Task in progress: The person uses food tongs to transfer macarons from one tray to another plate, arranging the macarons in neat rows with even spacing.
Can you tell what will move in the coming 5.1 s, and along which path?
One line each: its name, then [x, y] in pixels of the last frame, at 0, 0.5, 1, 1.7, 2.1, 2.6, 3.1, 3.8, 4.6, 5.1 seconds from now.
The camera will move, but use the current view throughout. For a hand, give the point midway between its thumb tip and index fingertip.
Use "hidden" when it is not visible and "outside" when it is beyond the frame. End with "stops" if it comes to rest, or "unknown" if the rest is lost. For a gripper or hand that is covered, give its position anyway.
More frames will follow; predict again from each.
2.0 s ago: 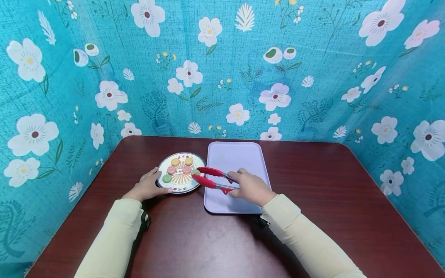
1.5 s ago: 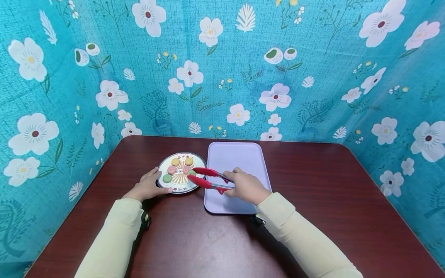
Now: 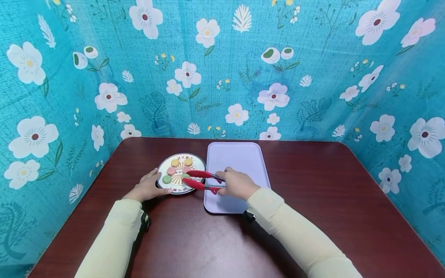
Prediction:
red-tipped metal tongs: [209, 181] [207, 181] [206, 182] [205, 181] [205, 181] [204, 181] [204, 181] [206, 180] [210, 179] [218, 178]
right hand: [220, 186] [218, 185] [217, 186] [217, 186] [216, 186] [217, 186] [216, 185] [218, 186] [222, 183] [230, 184]

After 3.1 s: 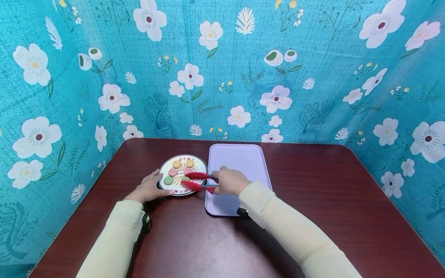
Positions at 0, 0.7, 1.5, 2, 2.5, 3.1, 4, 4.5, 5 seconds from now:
red-tipped metal tongs: [206, 182] [207, 182] [212, 180] [220, 180] [227, 178] [236, 176] [250, 172] [257, 172] [265, 172]
right hand: [218, 187] [220, 188] [224, 185] [231, 186] [239, 184] [246, 183] [262, 179] [268, 179] [275, 181]

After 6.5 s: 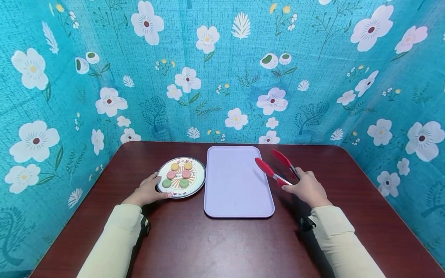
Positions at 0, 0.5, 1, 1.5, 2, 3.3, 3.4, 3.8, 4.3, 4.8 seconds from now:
red-tipped metal tongs: [284, 170] [290, 169] [295, 168] [298, 167] [300, 167] [303, 170] stops
right hand: [293, 179] [299, 177] [304, 177] [307, 176] [309, 176] [312, 180] stops

